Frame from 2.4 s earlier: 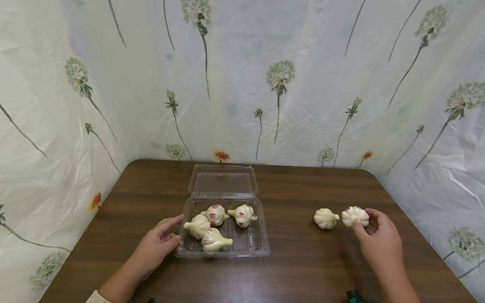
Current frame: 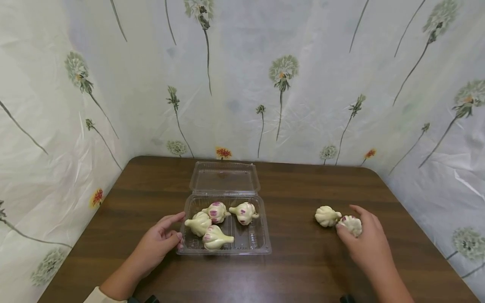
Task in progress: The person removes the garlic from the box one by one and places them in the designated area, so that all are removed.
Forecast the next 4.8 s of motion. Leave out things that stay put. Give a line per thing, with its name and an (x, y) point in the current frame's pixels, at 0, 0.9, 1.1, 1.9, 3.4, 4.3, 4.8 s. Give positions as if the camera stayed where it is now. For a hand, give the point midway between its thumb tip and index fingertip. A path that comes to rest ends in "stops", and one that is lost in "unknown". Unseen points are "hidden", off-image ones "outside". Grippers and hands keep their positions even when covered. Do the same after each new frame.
right hand: (348, 211) (295, 222) (287, 223) (263, 226) (238, 229) (227, 230) (222, 232)

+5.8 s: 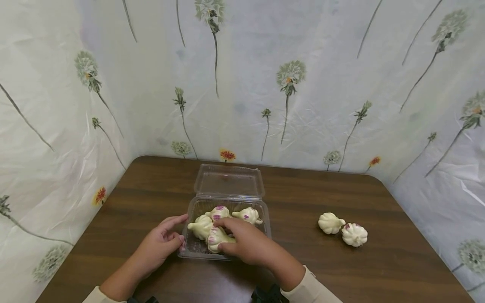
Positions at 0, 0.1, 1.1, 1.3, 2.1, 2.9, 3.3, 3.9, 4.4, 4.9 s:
long-stemmed garlic bulb with pink streaks: (218, 241) (219, 240) (234, 219) (240, 216) (260, 211) (277, 211) (284, 211) (295, 215) (309, 214) (322, 213)
right hand: (226, 232) (226, 230) (242, 214) (249, 209) (269, 206) (286, 206) (293, 205) (304, 209) (317, 209) (330, 209)

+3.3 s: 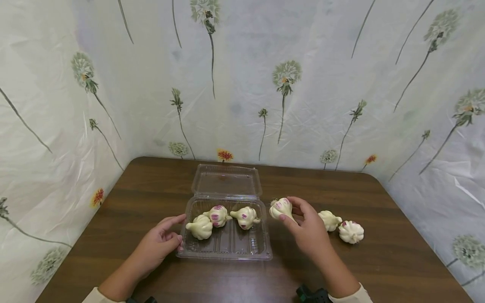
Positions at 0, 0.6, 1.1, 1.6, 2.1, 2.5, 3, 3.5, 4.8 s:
long-stemmed garlic bulb with pink streaks: (281, 210) (293, 213) (306, 212) (320, 211) (335, 212) (349, 213) (364, 215) (380, 219) (378, 233)
right hand: (291, 204) (301, 208) (314, 207) (327, 207) (343, 206) (355, 207) (371, 209) (387, 212) (387, 226)

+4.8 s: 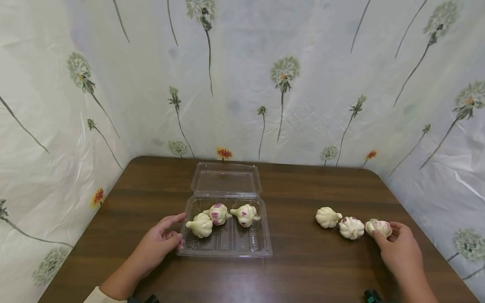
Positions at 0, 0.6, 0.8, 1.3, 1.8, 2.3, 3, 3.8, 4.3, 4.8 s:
right hand: (387, 222) (385, 223) (385, 222) (391, 217) (379, 210) (336, 207) (285, 214) (262, 209) (254, 207) (250, 209)

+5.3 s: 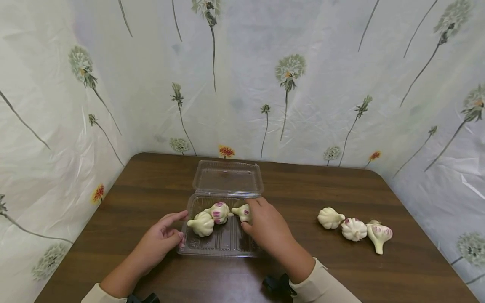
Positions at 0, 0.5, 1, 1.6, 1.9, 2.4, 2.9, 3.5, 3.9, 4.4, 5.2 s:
garlic bulb with purple spots: (246, 214) (245, 216) (244, 216) (243, 215) (245, 212) (247, 210) (259, 207) (270, 208) (276, 210) (287, 212) (302, 221)
right hand: (254, 209) (254, 215) (253, 214) (252, 212) (254, 209) (258, 208) (269, 207) (279, 208) (284, 210) (295, 211) (310, 218)

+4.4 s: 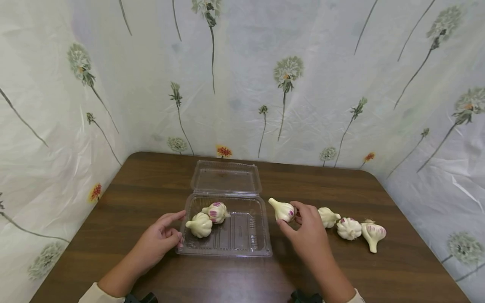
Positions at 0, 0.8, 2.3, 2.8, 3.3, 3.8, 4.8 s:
garlic bulb with purple spots: (284, 211) (299, 220) (319, 234) (326, 237) stops
right hand: (292, 210) (307, 217) (323, 231) (331, 232) (332, 230) (331, 230) (322, 223)

